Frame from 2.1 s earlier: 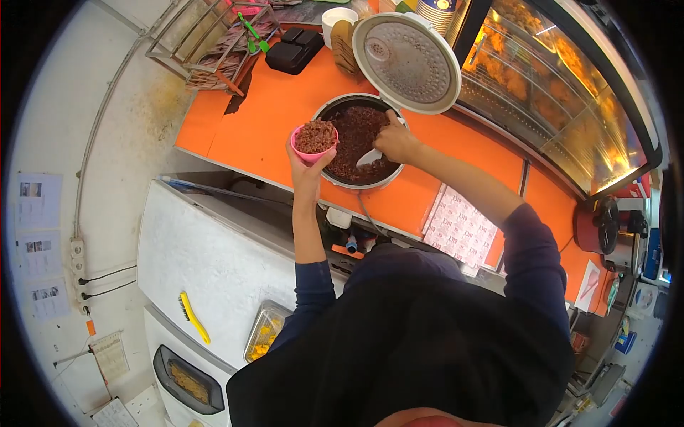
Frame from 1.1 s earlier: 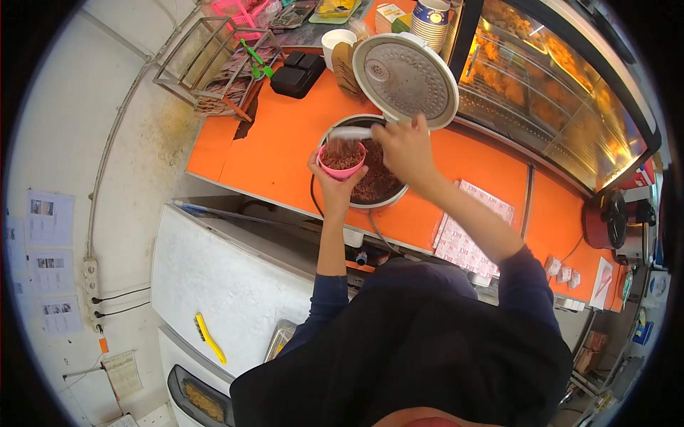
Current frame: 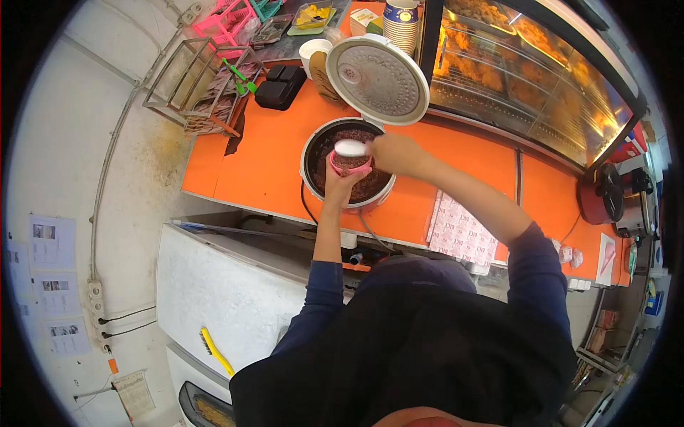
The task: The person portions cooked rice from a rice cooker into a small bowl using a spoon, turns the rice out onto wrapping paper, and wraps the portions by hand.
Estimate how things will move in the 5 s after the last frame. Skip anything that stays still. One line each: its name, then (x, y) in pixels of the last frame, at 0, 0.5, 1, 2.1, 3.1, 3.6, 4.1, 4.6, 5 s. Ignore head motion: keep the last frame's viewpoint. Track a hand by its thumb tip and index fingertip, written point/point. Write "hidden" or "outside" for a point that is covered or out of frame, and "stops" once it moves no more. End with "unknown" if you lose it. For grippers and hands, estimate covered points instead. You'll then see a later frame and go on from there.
small pink bowl: (351, 162) (325, 155) (309, 160) (342, 153) (340, 164) (328, 167) (273, 244) (417, 211) (480, 218)
white rice spoon: (356, 148) (367, 139) (363, 179) (357, 152) (365, 137) (416, 194) stops
white rice cooker lid: (377, 80) (377, 80) (377, 80) (377, 80) (377, 80) (377, 80) (345, 156) (352, 159) (352, 159)
portion of red rice: (351, 161) (325, 152) (308, 158) (338, 153) (340, 161) (329, 165) (273, 244) (425, 210) (457, 213)
left hand: (366, 172)/(348, 148) (328, 170)/(318, 143) (324, 173)/(297, 150) (362, 164)/(336, 138) (349, 178)/(337, 152) (341, 178)/(319, 150) (295, 260)/(259, 225) (439, 236)/(417, 184) (443, 256)/(450, 245)
right hand: (375, 158)/(378, 154) (382, 138)/(385, 137) (374, 173)/(371, 172) (373, 164)/(378, 165) (387, 148)/(389, 154) (427, 158)/(437, 144) (347, 205)/(332, 174) (446, 191)/(420, 186) (483, 216)/(491, 207)

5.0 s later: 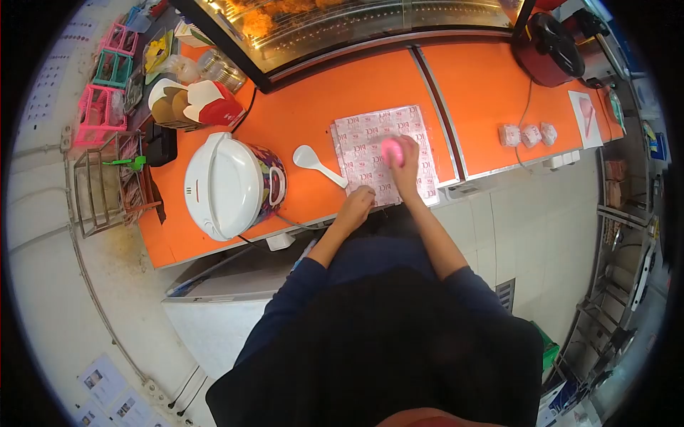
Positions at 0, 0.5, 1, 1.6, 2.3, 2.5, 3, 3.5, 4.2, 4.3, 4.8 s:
small pink bowl: (392, 153) (393, 149) (485, 131) stops
pink printed wrapping paper: (383, 157) (383, 157) (383, 157) (384, 154) (386, 154) (386, 155) (386, 156) (385, 153) (391, 177) stops
portion of red rice: (334, 186) (386, 155) (390, 155) (390, 155) (390, 155) (390, 155) (390, 155) (390, 155) hidden hidden hidden
left hand: (373, 212)/(373, 199) (374, 207)/(380, 192) (372, 199)/(375, 194) (371, 199)/(364, 195) (375, 188)/(371, 183) (364, 193)/(367, 188) (360, 167)/(360, 169) (397, 197)/(399, 173) (404, 196)/(398, 180) (403, 197)/(398, 182) (381, 190)/(382, 178)
right hand: (389, 153)/(395, 138) (384, 161)/(389, 138) (412, 173)/(411, 160) (405, 198)/(404, 187) (408, 184)/(408, 178) (427, 182)/(428, 175) (419, 157)/(422, 161) (409, 136)/(403, 114) (395, 180)/(392, 175) (397, 183)/(393, 177) (407, 185)/(401, 175)

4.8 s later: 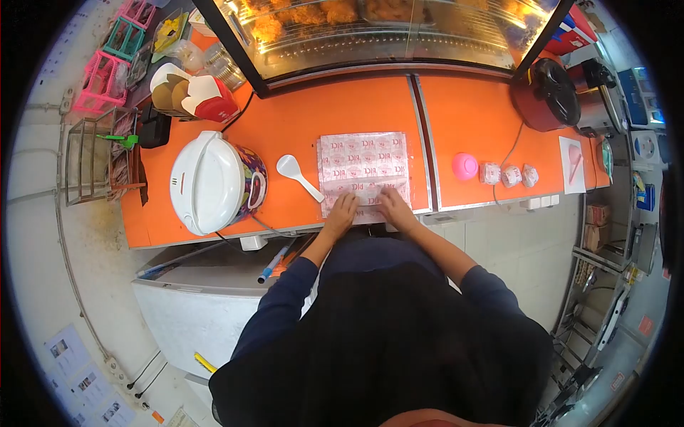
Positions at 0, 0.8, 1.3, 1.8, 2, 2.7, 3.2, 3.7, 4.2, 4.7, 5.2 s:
pink printed wrapping paper: (367, 197) (366, 193) (355, 191) (402, 206) (486, 242) (547, 187) (550, 177) (550, 177) (550, 177) hidden hidden
left hand: (354, 210)/(357, 198) (351, 189)/(349, 185) (356, 218)/(351, 208) (395, 219)/(386, 201) (481, 242)/(477, 231) (540, 180)/(539, 180) (538, 181)/(536, 184) (627, 169)/(625, 167) (625, 159)/(621, 163) (603, 128)/(600, 129) (586, 76)/(584, 77)
right hand: (380, 208)/(376, 198) (385, 191)/(382, 183) (347, 195)/(354, 176) (387, 192)/(387, 190) (485, 231)/(486, 225) (513, 313)/(510, 315) (565, 280)/(562, 280) (619, 235)/(618, 233) (612, 210)/(610, 214) (615, 138)/(614, 142) (601, 104)/(601, 106)

